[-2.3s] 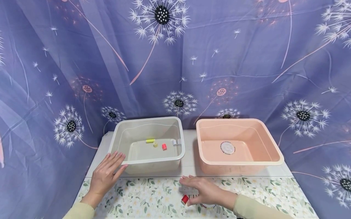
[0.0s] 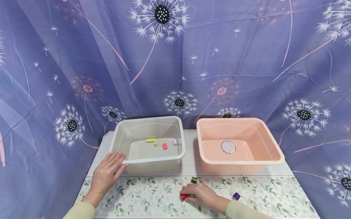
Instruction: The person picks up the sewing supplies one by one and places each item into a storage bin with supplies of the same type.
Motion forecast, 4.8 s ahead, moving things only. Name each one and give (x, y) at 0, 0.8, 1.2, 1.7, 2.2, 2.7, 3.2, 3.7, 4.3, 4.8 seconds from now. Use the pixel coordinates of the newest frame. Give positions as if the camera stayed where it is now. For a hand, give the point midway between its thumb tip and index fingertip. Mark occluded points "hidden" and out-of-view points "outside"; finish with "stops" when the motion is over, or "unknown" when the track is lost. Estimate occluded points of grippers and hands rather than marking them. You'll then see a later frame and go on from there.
red thread spool: (183, 197) (179, 189) (177, 185) (174, 178) (173, 171) (170, 164) (167, 158) (162, 150) (158, 146) (154, 142)
right hand: (183, 197) (180, 189) (178, 185) (175, 177) (175, 169) (174, 162) (171, 156) (167, 149) (164, 144) (161, 142)

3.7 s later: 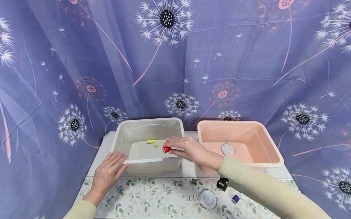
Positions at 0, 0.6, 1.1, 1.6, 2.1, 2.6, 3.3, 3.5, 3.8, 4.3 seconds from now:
red thread spool: (167, 149) (162, 143) (158, 138) (154, 136) (149, 135) (149, 135) (149, 135) (149, 135) (158, 148) (158, 148)
right hand: (169, 149) (166, 145) (163, 142) (159, 141) (155, 140) stops

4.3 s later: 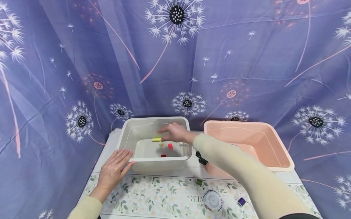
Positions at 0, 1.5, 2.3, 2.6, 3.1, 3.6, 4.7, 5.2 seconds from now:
right hand: (161, 137) (175, 145) (184, 157) (187, 162) (191, 172) (196, 182) (198, 186) (198, 186)

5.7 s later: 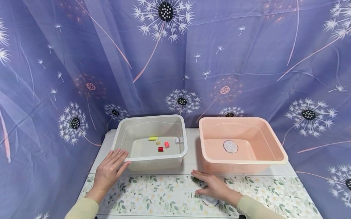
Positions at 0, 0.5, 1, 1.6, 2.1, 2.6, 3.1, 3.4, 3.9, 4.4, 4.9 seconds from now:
dark green thread spool: (195, 179) (195, 179) (194, 184) (194, 186) (194, 185) (193, 183) (190, 181) (188, 179) (185, 174) (182, 164) (178, 153)
right hand: (195, 183) (195, 184) (195, 185) (193, 186) (193, 184) (192, 182) (189, 180) (187, 178) (184, 173) (181, 164) (178, 154)

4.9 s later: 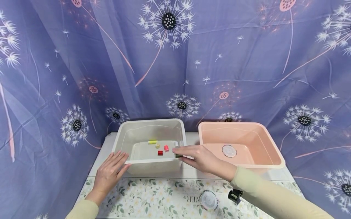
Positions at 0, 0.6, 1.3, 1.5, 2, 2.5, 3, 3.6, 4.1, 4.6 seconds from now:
dark green thread spool: (179, 155) (175, 142) (171, 134) (169, 133) (167, 131) (167, 132) (165, 134) (165, 137) (177, 151) (177, 151)
right hand: (178, 156) (175, 143) (170, 134) (168, 133) (167, 132) (166, 134) (165, 135) (165, 138) stops

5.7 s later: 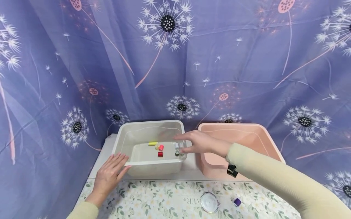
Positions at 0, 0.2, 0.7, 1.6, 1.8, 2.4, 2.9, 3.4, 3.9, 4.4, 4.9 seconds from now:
right hand: (179, 145) (182, 147) (188, 152) (202, 164) (204, 168) (212, 179) (217, 192) (222, 198) (228, 201) (231, 202) (232, 205)

